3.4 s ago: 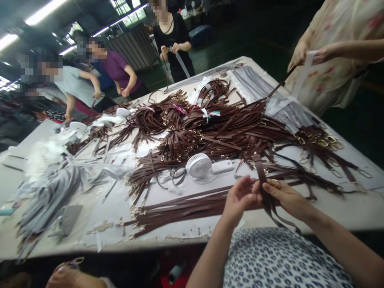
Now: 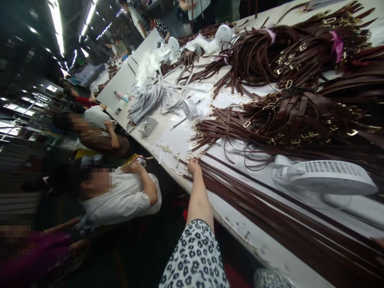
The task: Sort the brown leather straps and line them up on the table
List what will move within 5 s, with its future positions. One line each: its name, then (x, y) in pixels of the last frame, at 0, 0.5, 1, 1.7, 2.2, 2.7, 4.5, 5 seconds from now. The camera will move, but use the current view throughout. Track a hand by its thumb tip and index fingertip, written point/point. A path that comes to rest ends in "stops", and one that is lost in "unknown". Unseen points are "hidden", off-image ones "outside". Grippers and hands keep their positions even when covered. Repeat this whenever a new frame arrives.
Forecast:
brown leather strap with gold clasp: hidden hidden (274, 191) (286, 201) (302, 208) (302, 208) hidden hidden

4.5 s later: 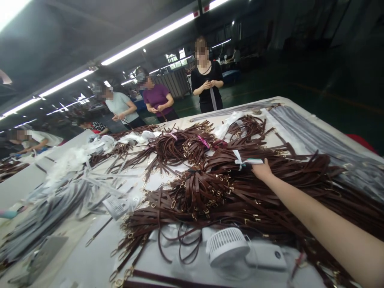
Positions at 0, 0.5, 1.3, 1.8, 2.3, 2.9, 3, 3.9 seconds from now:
bunch of brown leather straps with gold clasps: (267, 160) (301, 154) hidden hidden hidden hidden outside outside
right hand: (251, 169)/(249, 162) (296, 148)/(300, 154) outside unknown

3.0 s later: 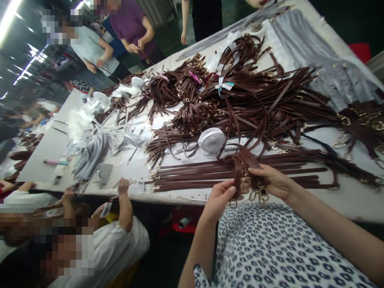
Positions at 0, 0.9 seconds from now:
left hand: (239, 187)/(243, 179) (229, 183)/(227, 167)
right hand: (247, 171)/(243, 167) (243, 175)/(238, 173)

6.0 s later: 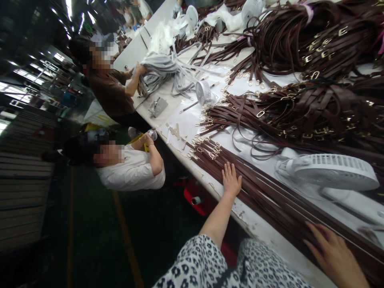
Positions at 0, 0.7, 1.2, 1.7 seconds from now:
bunch of brown leather straps with gold clasps: (279, 206) (275, 199) (294, 210) (299, 213)
left hand: (241, 175)/(232, 163) (232, 162)/(227, 152) (247, 165)/(246, 153) (262, 194)/(265, 180)
right hand: (307, 243)/(303, 224) (304, 243)/(300, 225) (326, 250)/(342, 235) (326, 259)/(332, 241)

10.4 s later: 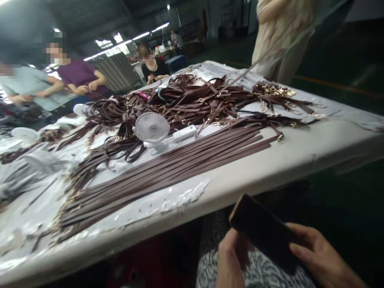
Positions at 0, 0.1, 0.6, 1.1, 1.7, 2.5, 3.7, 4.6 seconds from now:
smartphone: (265, 233) (252, 257) outside (238, 263) (228, 266) (227, 267) (228, 268) (228, 270)
left hand: (227, 241)/(249, 238) (221, 256)/(236, 247) (213, 281)/outside (207, 258)/(219, 241) (212, 271)/(212, 250) (211, 272)/(210, 253) (213, 274)/(212, 254) (210, 273)/(211, 253)
right hand: (296, 243)/(286, 229) (287, 269)/(276, 244) (244, 287)/outside (243, 248)/(223, 254) outside/(225, 253) (228, 278)/(222, 253) (234, 261)/(225, 247) (256, 261)/(239, 259)

